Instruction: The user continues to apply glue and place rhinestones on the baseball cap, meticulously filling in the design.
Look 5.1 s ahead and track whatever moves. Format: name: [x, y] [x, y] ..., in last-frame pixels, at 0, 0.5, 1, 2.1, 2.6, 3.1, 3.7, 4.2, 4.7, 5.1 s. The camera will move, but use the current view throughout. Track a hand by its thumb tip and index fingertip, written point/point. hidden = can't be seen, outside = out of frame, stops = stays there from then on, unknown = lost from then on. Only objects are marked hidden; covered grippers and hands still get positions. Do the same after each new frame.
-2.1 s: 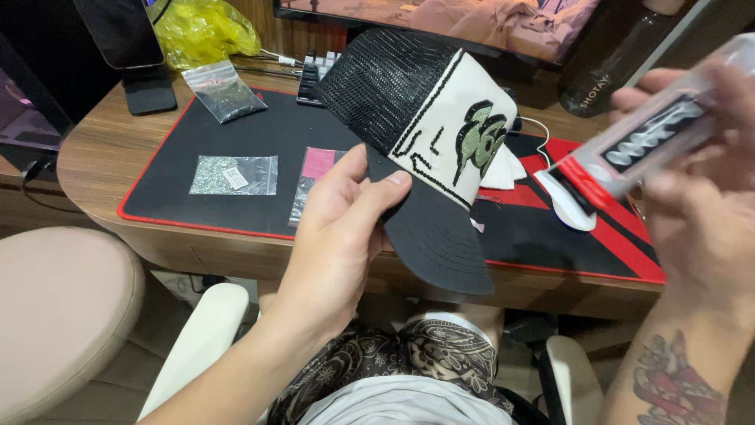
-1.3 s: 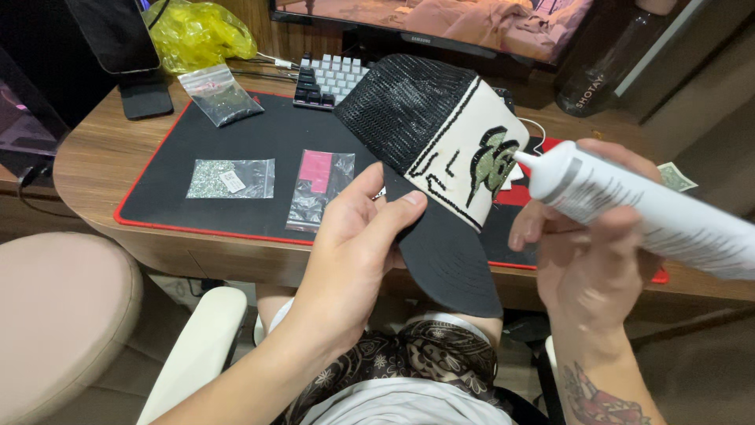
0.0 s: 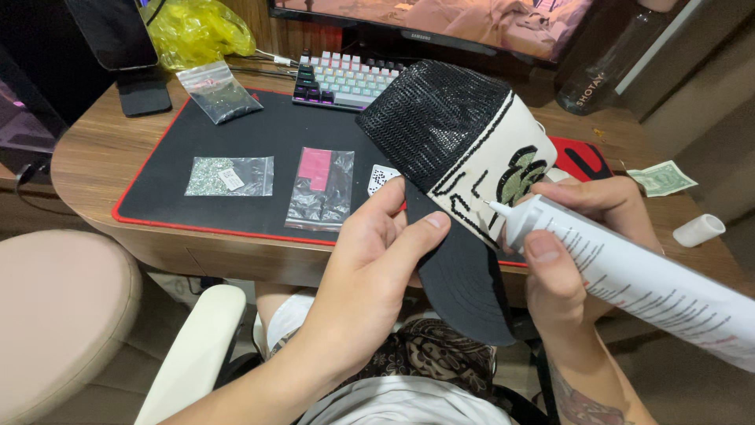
black and white mesh baseball cap: [458, 183] [454, 179] [454, 178] [452, 179] [451, 179] [452, 179] [450, 178] [339, 104] [345, 107] [355, 113]
B-7000 glue tube: [631, 279] [630, 278] [631, 276] [628, 273] [628, 272] [629, 272] [656, 216] [552, 150] [535, 140] [541, 136]
white paper tissue: [502, 168] [502, 168] [502, 168] [502, 168] [502, 168] [502, 168] [502, 168] [502, 168] [448, 162] [454, 159]
left hand: [445, 216]/[440, 217] [442, 212]/[433, 218] [443, 213]/[412, 227] [442, 213]/[411, 227] [441, 213]/[414, 226] [442, 212]/[414, 228] [435, 204]/[412, 211] [329, 125]/[327, 129] [334, 128]/[334, 130] [344, 134]/[341, 138]
right hand: [536, 230]/[552, 193] [531, 226]/[546, 194] [531, 224]/[547, 193] [529, 221]/[544, 192] [527, 223]/[546, 192] [528, 221]/[546, 191] [617, 179]/[552, 181] [496, 149]/[506, 155] [487, 156]/[493, 158] [498, 142]/[501, 153]

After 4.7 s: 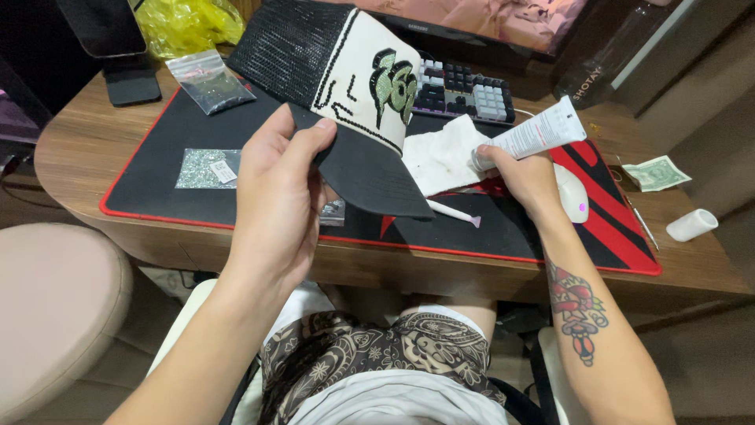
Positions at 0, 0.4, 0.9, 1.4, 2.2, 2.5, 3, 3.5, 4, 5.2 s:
black and white mesh baseball cap: [342, 99] [352, 105] [358, 107] [358, 111] [363, 112] [376, 122] [416, 150] [419, 152] [438, 152] [450, 166]
B-7000 glue tube: [533, 135] [540, 131] [594, 133] [508, 154] [600, 129] [591, 131] [580, 178] [606, 249] [677, 207] [624, 300]
white paper tissue: [448, 157] [453, 154] [462, 152] [449, 156] [464, 155] [464, 155] [464, 155] [464, 155] hidden hidden
left hand: [331, 121]/[331, 122] [341, 127]/[338, 131] [346, 130]/[349, 128] [347, 132]/[351, 132] [351, 135]/[353, 137] [364, 143]/[373, 138] [412, 176]/[379, 193] [415, 179]/[373, 206] [410, 173]/[399, 186] [435, 195]/[397, 223]
right hand: [485, 151]/[491, 153] [496, 136]/[499, 147] [565, 112]/[545, 123] [466, 162]/[471, 148] [573, 110]/[544, 109] [605, 117]/[563, 130] [572, 184]/[510, 167] [503, 264]/[502, 190] [632, 183]/[593, 127] [509, 238]/[542, 190]

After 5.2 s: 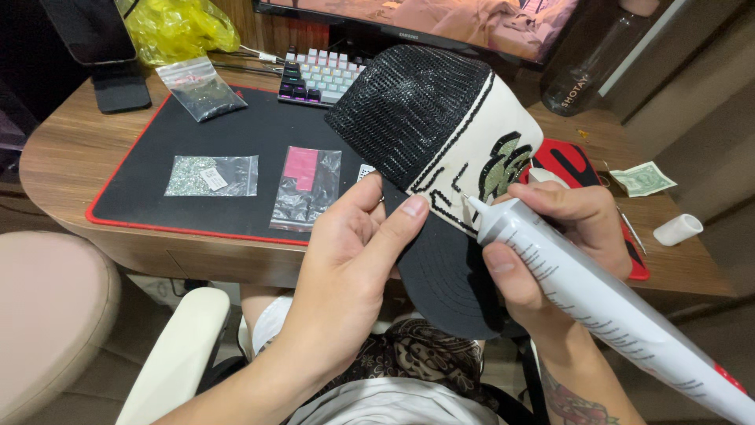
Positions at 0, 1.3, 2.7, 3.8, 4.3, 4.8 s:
left hand: [422, 201]/[385, 229] [422, 202]/[377, 230] [419, 200]/[385, 226] [419, 199]/[398, 220] [417, 201]/[387, 224] [418, 200]/[390, 221]
right hand: [496, 243]/[528, 195] [494, 241]/[525, 197] [491, 243]/[521, 200] [493, 247]/[518, 201] [490, 251]/[518, 204] [490, 251]/[519, 209]

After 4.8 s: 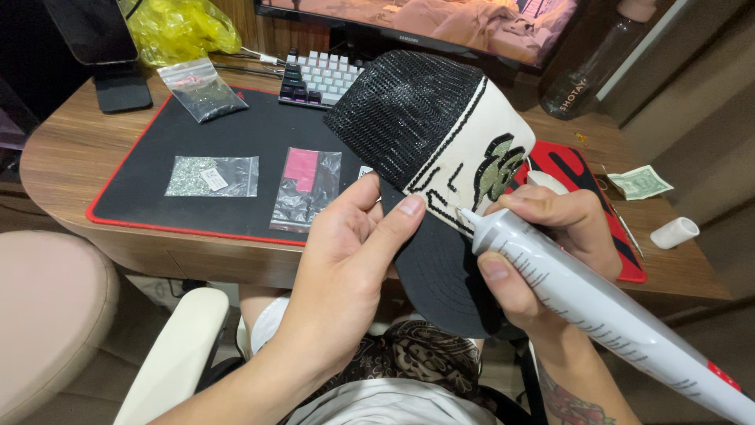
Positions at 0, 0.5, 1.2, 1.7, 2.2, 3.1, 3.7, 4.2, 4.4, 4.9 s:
black and white mesh baseball cap: [433, 174] [432, 174] [432, 174] [433, 175] [433, 175] [437, 185] stops
B-7000 glue tube: [604, 307] [601, 307] [599, 305] [599, 305] [597, 304] [659, 231] [623, 263] [620, 262] stops
left hand: [419, 202]/[391, 223] [418, 201]/[400, 220] [420, 203]/[384, 228] [423, 204]/[382, 230] [423, 203]/[378, 230] [418, 199]/[409, 213] [421, 203]/[435, 194] [424, 203]/[430, 207] [423, 202]/[434, 202] [422, 202]/[425, 209]
right hand: [490, 253]/[518, 211] [486, 255]/[512, 211] [486, 255]/[511, 210] [485, 254]/[511, 211] [480, 255]/[508, 209] [615, 194]/[578, 169] [523, 226]/[526, 199] [515, 228]/[519, 198] [517, 229]/[521, 199] [512, 232]/[512, 199]

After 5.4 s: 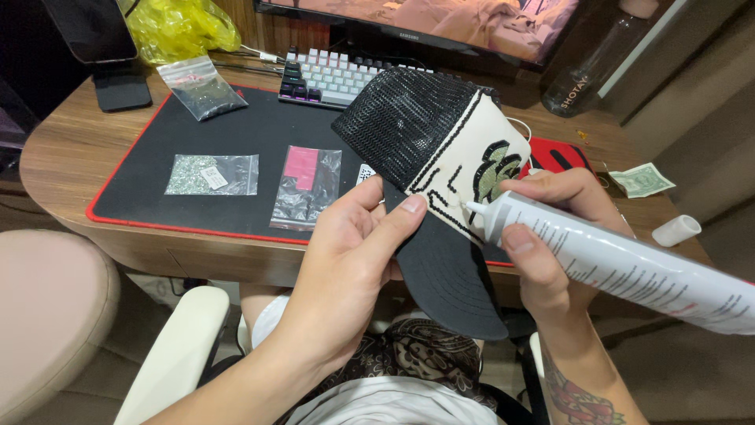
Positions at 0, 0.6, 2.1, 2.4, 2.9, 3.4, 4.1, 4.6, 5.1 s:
black and white mesh baseball cap: [434, 184] [440, 193] [261, 65] [263, 73] [271, 77] [273, 78] [394, 149] [435, 178] [453, 191]
B-7000 glue tube: [621, 262] [671, 212] [483, 203] stops
white rhinestone picker pen with pink end: hidden hidden [408, 206] [406, 204] [411, 198] [424, 192] [592, 227] [622, 223] [628, 251]
left hand: [423, 200]/[433, 198] [422, 198]/[404, 219] [225, 75]/[233, 78] [231, 77]/[230, 92] [239, 79]/[243, 87] [242, 83]/[240, 99] [367, 155]/[362, 162] [414, 196]/[410, 205] [431, 211]/[424, 228]
right hand: [515, 227]/[517, 195] [662, 177]/[625, 136] [418, 211]/[421, 195] [404, 209]/[412, 207] [407, 203]/[412, 195] [416, 192]/[424, 171] [550, 222]/[544, 178] [564, 214]/[549, 197] [550, 217]/[559, 217]

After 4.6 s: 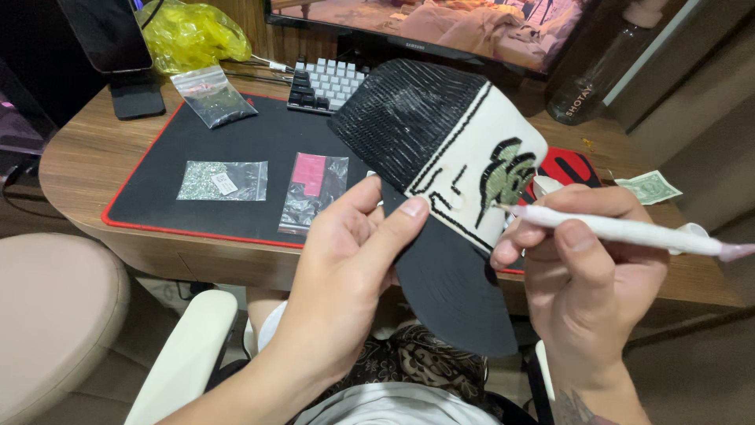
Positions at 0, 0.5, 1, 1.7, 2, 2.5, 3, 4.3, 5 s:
black and white mesh baseball cap: [441, 187] [458, 199] [454, 200] [454, 199] [405, 157] [283, 80] [288, 84] [314, 93] [430, 181]
white rhinestone picker pen with pink end: [625, 231] [631, 259] [623, 260] [621, 258] [623, 205] [441, 154] [426, 151] [500, 146] [592, 221]
left hand: [421, 204]/[417, 213] [438, 219]/[431, 235] [437, 219]/[413, 245] [436, 218]/[442, 225] [378, 163]/[342, 185] [247, 93]/[248, 101] [253, 93]/[253, 104] [286, 108]/[280, 126] [412, 195]/[371, 218]
right hand: [568, 222]/[553, 206] [554, 225]/[562, 225] [542, 225]/[550, 223] [545, 224]/[550, 221] [573, 179]/[580, 174] [408, 167]/[406, 171] [395, 167]/[396, 169] [460, 145]/[460, 148] [505, 190]/[509, 193]

